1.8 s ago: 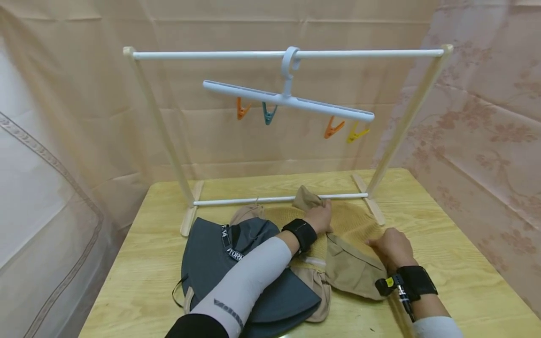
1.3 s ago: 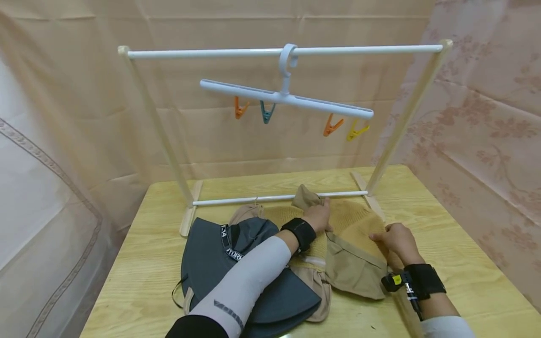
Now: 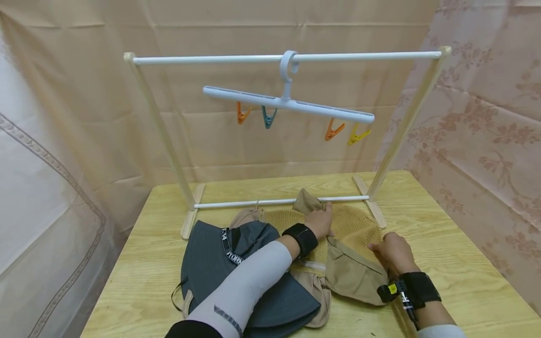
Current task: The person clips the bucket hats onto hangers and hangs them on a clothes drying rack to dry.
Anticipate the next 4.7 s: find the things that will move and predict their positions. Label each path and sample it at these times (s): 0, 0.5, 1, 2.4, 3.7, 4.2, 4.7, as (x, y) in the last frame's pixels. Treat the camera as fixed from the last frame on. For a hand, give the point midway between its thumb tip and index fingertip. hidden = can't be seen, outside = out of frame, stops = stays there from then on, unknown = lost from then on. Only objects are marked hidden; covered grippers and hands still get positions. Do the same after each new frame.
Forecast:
khaki bucket hat with mustard knit crown: (352, 247) (352, 247) (353, 247) (354, 238) (351, 229) (350, 224) (349, 221)
left hand: (333, 217) (333, 217) (333, 216) (329, 202) (323, 191) (321, 188) (319, 185)
right hand: (377, 249) (377, 246) (382, 232) (376, 206) (367, 192) (365, 185) (364, 181)

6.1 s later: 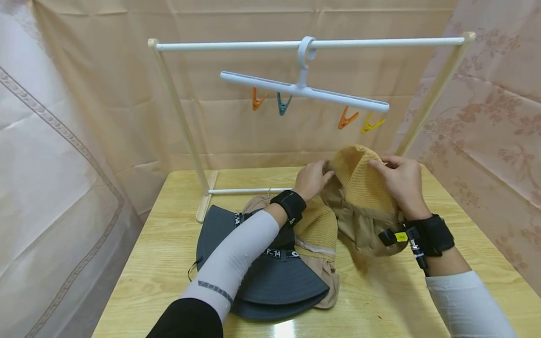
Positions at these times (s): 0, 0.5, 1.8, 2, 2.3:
khaki bucket hat with mustard knit crown: (361, 197) (363, 194) (358, 185) stops
left hand: (332, 166) (335, 161) (346, 144) (351, 140) (357, 138)
right hand: (372, 159) (369, 155) (364, 147) stops

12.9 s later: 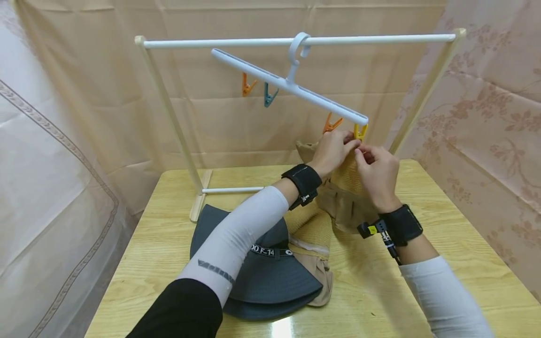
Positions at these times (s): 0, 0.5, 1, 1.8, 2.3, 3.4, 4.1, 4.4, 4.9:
left hand: (359, 141) (342, 142) (327, 152) (317, 162) (311, 170) (305, 188) (303, 192) (302, 195) (299, 201)
right hand: (359, 148) (351, 159) (340, 169) (334, 180) (329, 189) (322, 209) (322, 218) (322, 223) (322, 228)

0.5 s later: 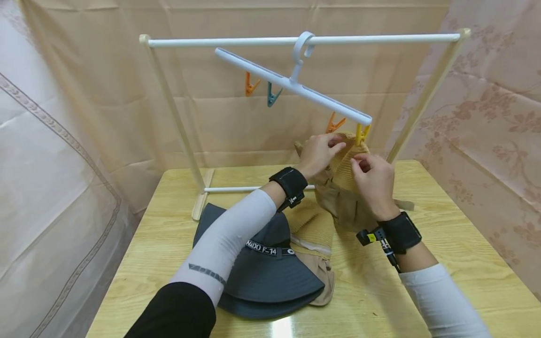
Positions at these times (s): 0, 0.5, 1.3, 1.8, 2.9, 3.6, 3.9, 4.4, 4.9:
left hand: (346, 142) (330, 152) (320, 162) (314, 170) (308, 188) (305, 193) (304, 195) (301, 201) (294, 210)
right hand: (355, 158) (344, 168) (337, 180) (332, 189) (325, 209) (324, 218) (325, 223) (325, 228) (324, 236)

